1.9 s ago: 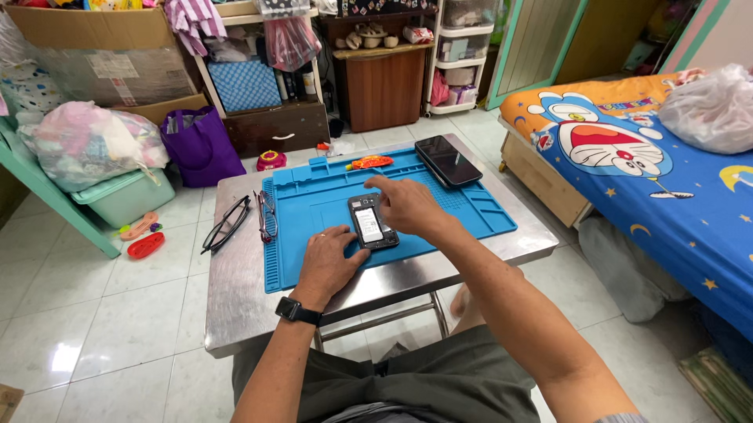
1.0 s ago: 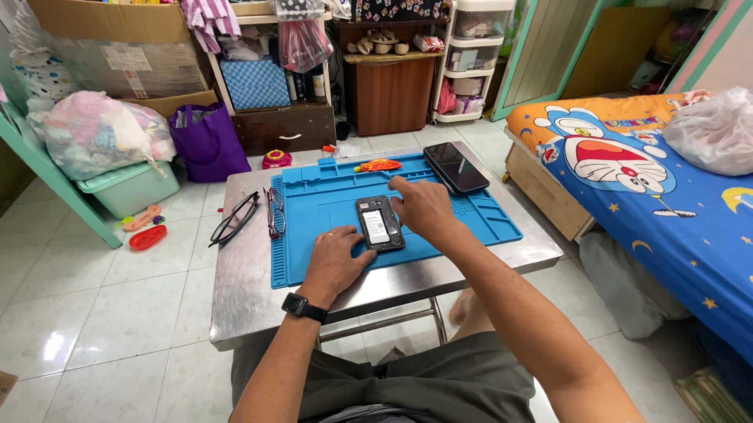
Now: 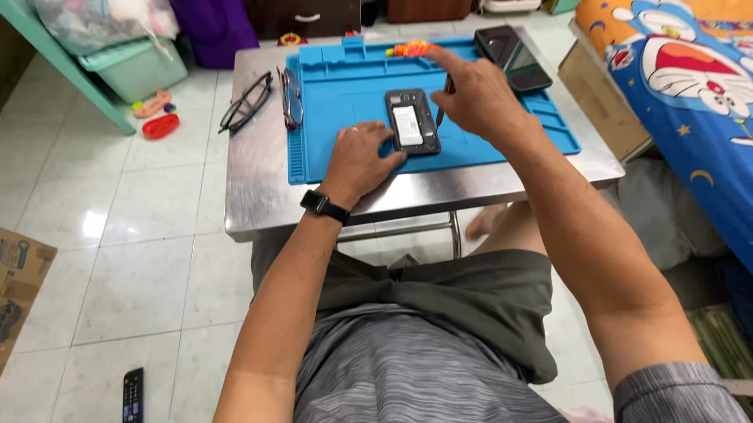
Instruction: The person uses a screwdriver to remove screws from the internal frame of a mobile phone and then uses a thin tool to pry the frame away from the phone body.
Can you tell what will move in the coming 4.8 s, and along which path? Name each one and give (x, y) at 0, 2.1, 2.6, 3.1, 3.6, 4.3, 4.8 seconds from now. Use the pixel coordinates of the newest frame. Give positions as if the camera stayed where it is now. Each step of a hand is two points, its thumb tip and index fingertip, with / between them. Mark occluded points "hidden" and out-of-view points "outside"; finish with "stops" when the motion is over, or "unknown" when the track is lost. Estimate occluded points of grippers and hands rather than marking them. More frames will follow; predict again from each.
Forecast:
small dark precision screwdriver: (445, 99) (445, 111) (449, 80) (450, 104) (423, 101) (432, 112) (425, 109)
right hand: (438, 94)/(425, 50) (456, 95)/(462, 94) (450, 108)/(458, 116) (433, 135)/(440, 121) (438, 146)/(437, 126) stops

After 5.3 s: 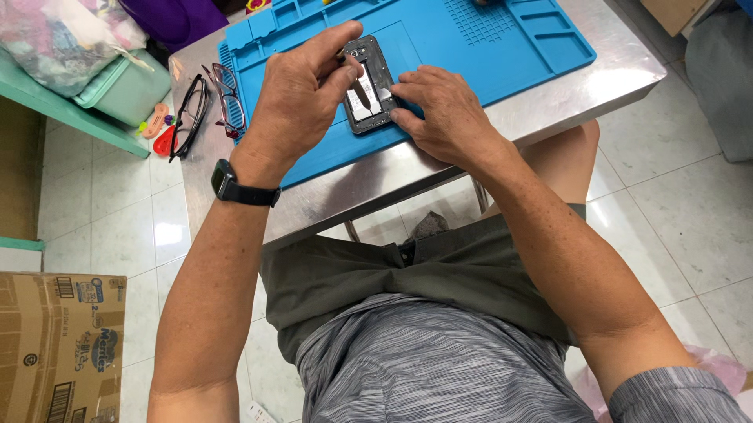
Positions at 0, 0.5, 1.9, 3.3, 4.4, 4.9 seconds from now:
left hand: (356, 68)/(360, 27) (371, 96)/(405, 62) (357, 71)/(357, 27) (373, 38)/(352, 28) (380, 71)/(357, 50) (377, 44)/(355, 47)
right hand: (394, 113)/(390, 88) (397, 110)/(386, 91) (399, 110)/(390, 91) (401, 99)/(395, 77) (395, 104)/(389, 83) (395, 103)/(388, 83)

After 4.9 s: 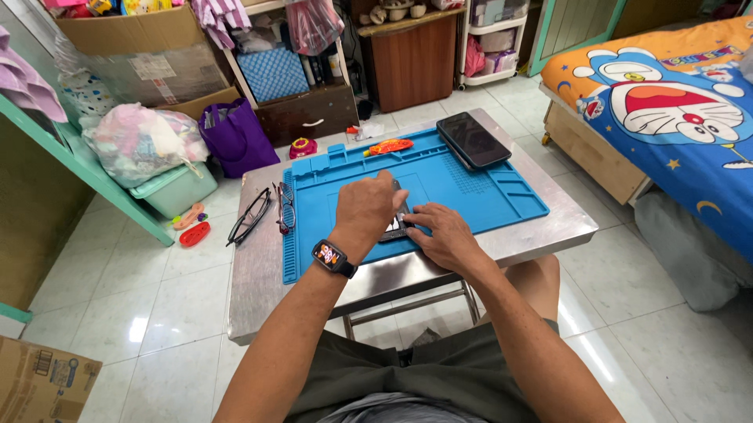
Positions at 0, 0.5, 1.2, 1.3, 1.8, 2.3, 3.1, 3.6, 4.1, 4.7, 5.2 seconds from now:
left hand: (400, 191)/(385, 191) (396, 194)/(389, 192) (400, 191)/(392, 185) (392, 188)/(388, 186) (396, 191)/(392, 189) (399, 200)/(395, 193) (396, 205)/(397, 197) (398, 209)/(415, 190) (400, 201)/(396, 187) (399, 195)/(403, 175) (396, 193)/(399, 175)
right hand: (408, 229)/(404, 215) (407, 229)/(405, 215) (408, 228)/(404, 215) (407, 228)/(403, 215) (408, 229)/(405, 215) (409, 233)/(406, 220) (410, 235)/(406, 223) (447, 256)/(429, 243) unknown

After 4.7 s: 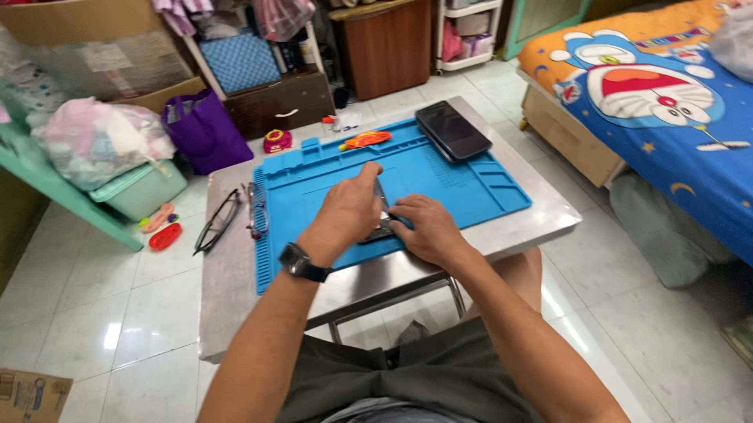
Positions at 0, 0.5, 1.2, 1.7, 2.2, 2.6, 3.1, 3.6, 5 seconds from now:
left hand: (374, 196)/(377, 175) (371, 194)/(374, 175) (369, 198)/(368, 174) (381, 195)/(352, 184) (374, 193)/(369, 187) (373, 196)/(368, 191) (377, 199)/(375, 192) (374, 198)/(375, 188) (373, 200)/(373, 180)
right hand: (392, 222)/(389, 209) (384, 230)/(390, 209) (386, 230)/(387, 209) (383, 237)/(390, 214) (383, 231)/(388, 217) (381, 227)/(390, 204) (380, 237)/(380, 214) (379, 236)/(379, 216) (396, 209)/(400, 223)

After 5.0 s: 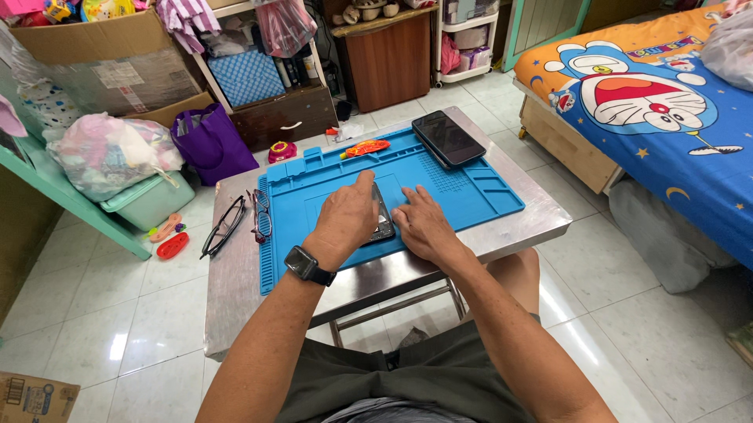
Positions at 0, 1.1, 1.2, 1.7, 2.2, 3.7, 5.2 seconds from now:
right hand: (393, 212)/(397, 226) (398, 214)/(396, 201) (399, 214)/(398, 197) (385, 220)/(381, 210) (380, 234)/(379, 216) stops

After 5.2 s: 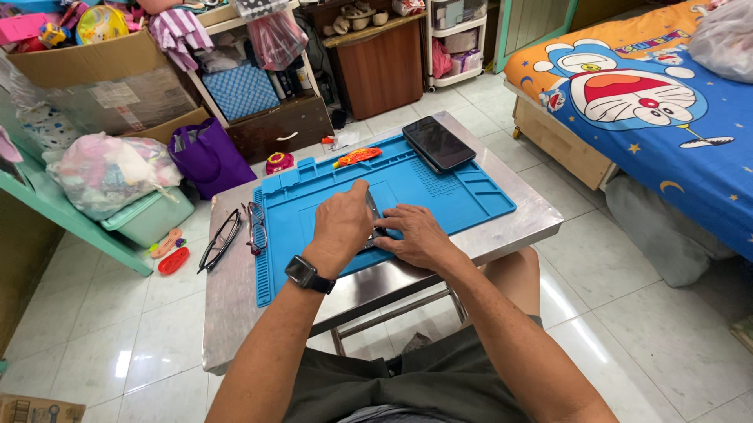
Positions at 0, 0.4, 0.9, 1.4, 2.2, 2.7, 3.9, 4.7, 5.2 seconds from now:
left hand: (361, 204)/(364, 192) (371, 214)/(375, 191) (369, 208)/(369, 185) (381, 221)/(347, 178) (360, 208)/(353, 188) (358, 207)/(352, 194) (336, 224)/(340, 192) (340, 224)/(344, 194) (352, 223)/(345, 199)

